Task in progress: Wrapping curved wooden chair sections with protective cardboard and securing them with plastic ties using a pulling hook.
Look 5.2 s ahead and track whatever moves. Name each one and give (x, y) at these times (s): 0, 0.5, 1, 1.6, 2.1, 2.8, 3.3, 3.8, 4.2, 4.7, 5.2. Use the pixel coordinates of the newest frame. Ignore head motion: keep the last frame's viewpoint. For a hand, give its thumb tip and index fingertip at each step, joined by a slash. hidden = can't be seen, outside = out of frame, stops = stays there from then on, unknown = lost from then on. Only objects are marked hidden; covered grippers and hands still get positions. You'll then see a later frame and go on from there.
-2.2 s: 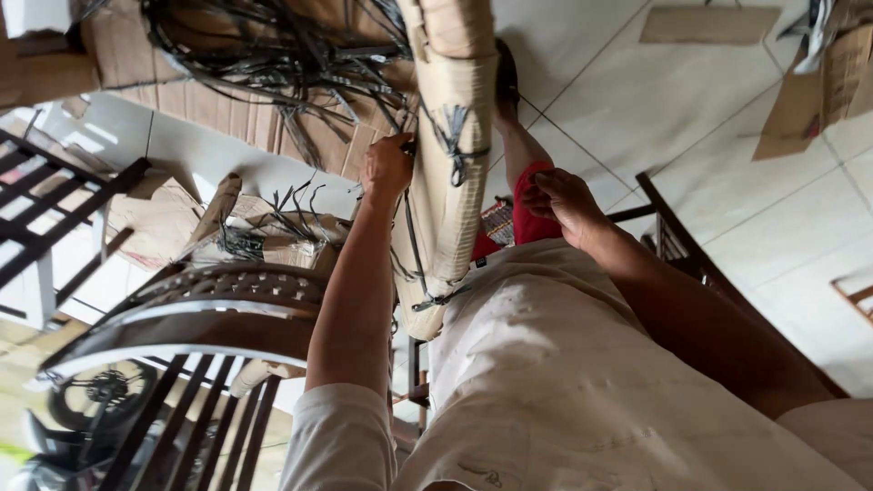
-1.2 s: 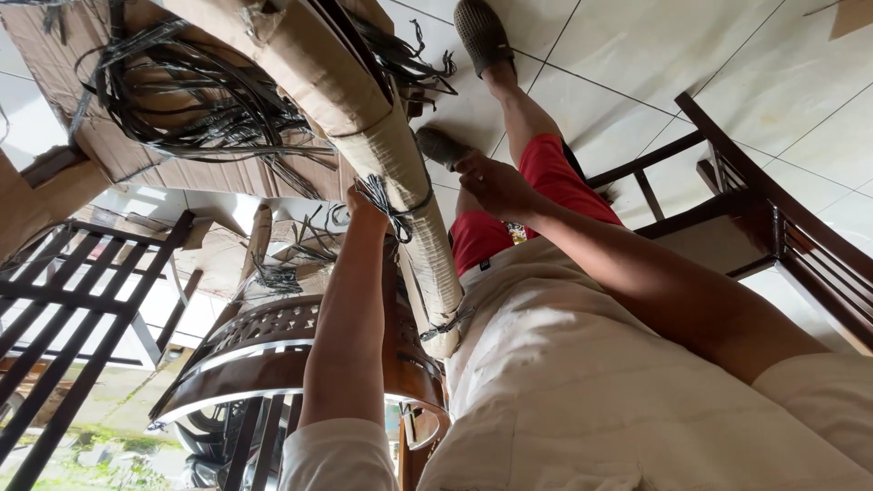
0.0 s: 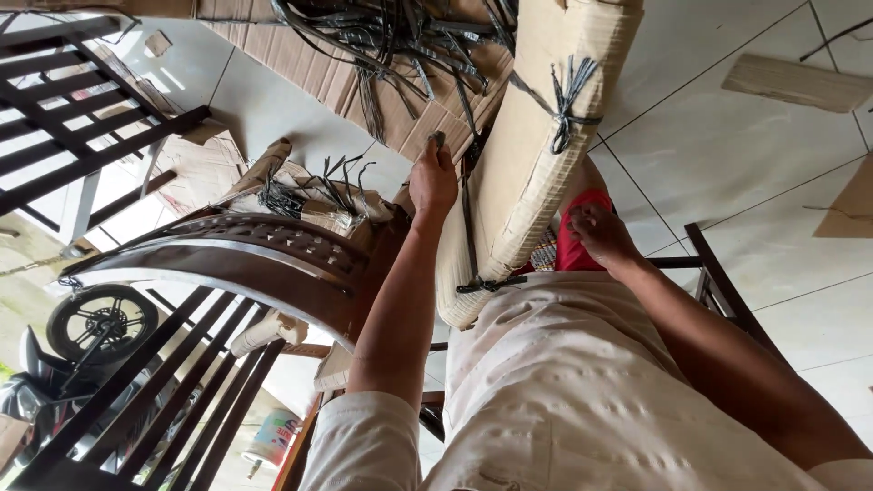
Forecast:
black plastic tie: (439, 142) hidden hidden (487, 148) (563, 164) (565, 244) (538, 327) (534, 266) (529, 233) (513, 222) (513, 238)
left hand: (446, 153)/(440, 136) (499, 141)/(504, 137) (496, 154)/(496, 153) (457, 162)/(452, 165) (452, 164)/(448, 169) (351, 296)/(356, 297) (456, 332)/(472, 308) (530, 258)/(532, 255) (521, 241)/(522, 241) (496, 205)/(497, 192) (529, 268)/(521, 254)
right hand: (572, 217)/(572, 214) (594, 218)/(589, 218) (535, 166)/(520, 179) (515, 137)/(502, 143) (631, 162)/(602, 166) (669, 253)/(643, 237) (593, 333)/(579, 317) (540, 313)/(530, 274) (548, 239)/(552, 239) (531, 244)/(527, 240) (543, 242)/(545, 242)

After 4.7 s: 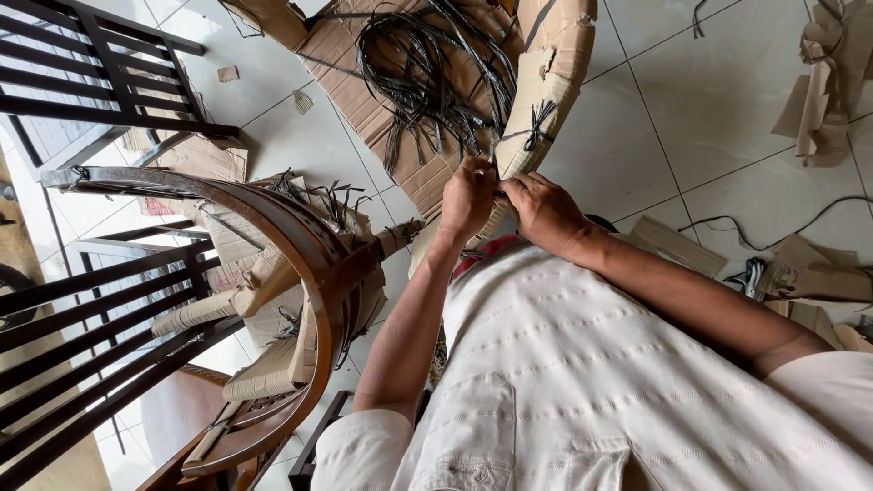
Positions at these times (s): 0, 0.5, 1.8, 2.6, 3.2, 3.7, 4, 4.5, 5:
black plastic tie: (498, 185) (498, 189) (471, 193) (506, 209) (480, 189) (482, 190) (476, 180) stops
left hand: (489, 173)/(490, 170) (503, 212)/(500, 203) (479, 204)/(477, 205) (483, 198)/(485, 205) (508, 201)/(500, 204) (502, 202)/(499, 207) (493, 196)/(491, 208) (489, 185)/(488, 194) (486, 193)/(473, 180)
right hand: (507, 200)/(505, 195) (516, 194)/(517, 199) (474, 196)/(489, 216) (593, 230)/(602, 240) (479, 172)/(492, 187) (469, 153)/(471, 169) (499, 185)/(493, 183) (500, 192)/(498, 187) (487, 189)/(492, 185)

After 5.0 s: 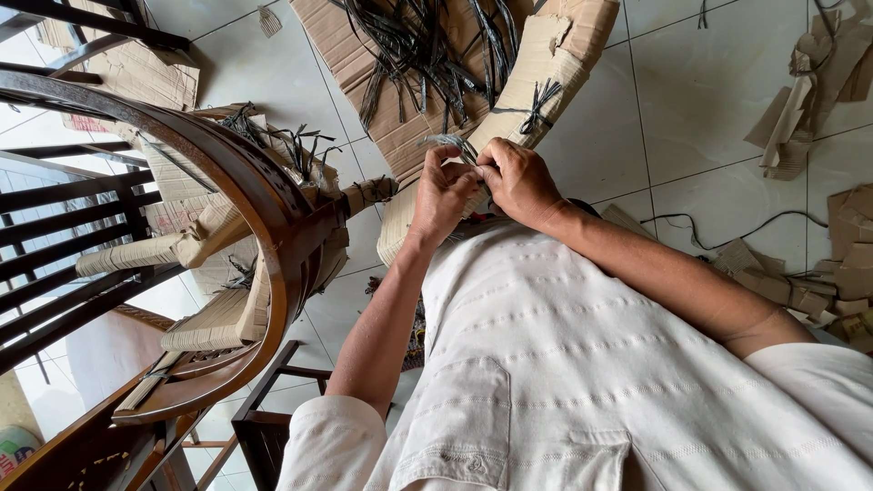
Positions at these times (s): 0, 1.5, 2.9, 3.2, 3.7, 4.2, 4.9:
black plastic tie: (467, 153) (473, 164) (487, 173) stops
left hand: (474, 172)/(462, 155) (482, 189)/(476, 190) (452, 193)/(444, 201) (447, 191)/(440, 184) (432, 185)/(424, 174) (425, 188)/(416, 183) (405, 179)/(402, 178)
right hand: (477, 169)/(482, 166) (487, 173)/(487, 182) (511, 164)/(509, 157) (521, 160)/(514, 153) (454, 2)/(450, 1) (462, 37)/(462, 38) (380, 41)/(373, 37)

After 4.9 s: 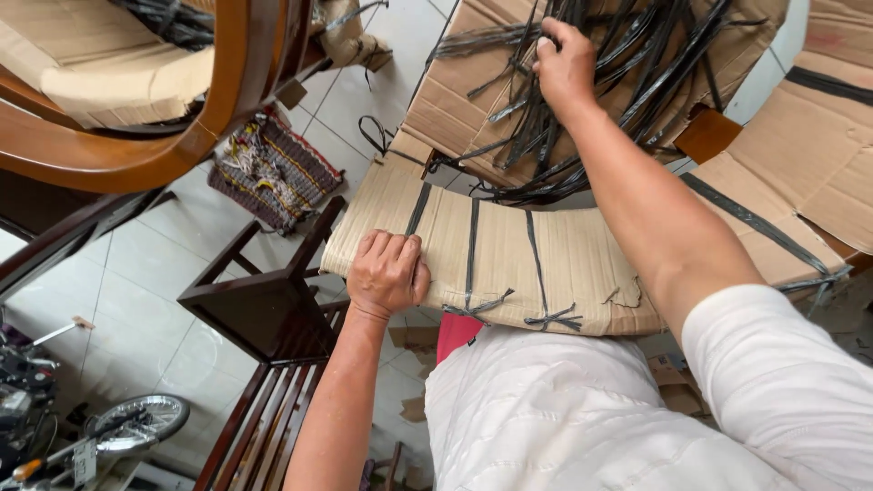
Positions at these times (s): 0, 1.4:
black plastic tie: (548, 46) outside
left hand: (416, 257)/(414, 247) (530, 309)/(565, 304)
right hand: (544, 42)/(544, 22) outside

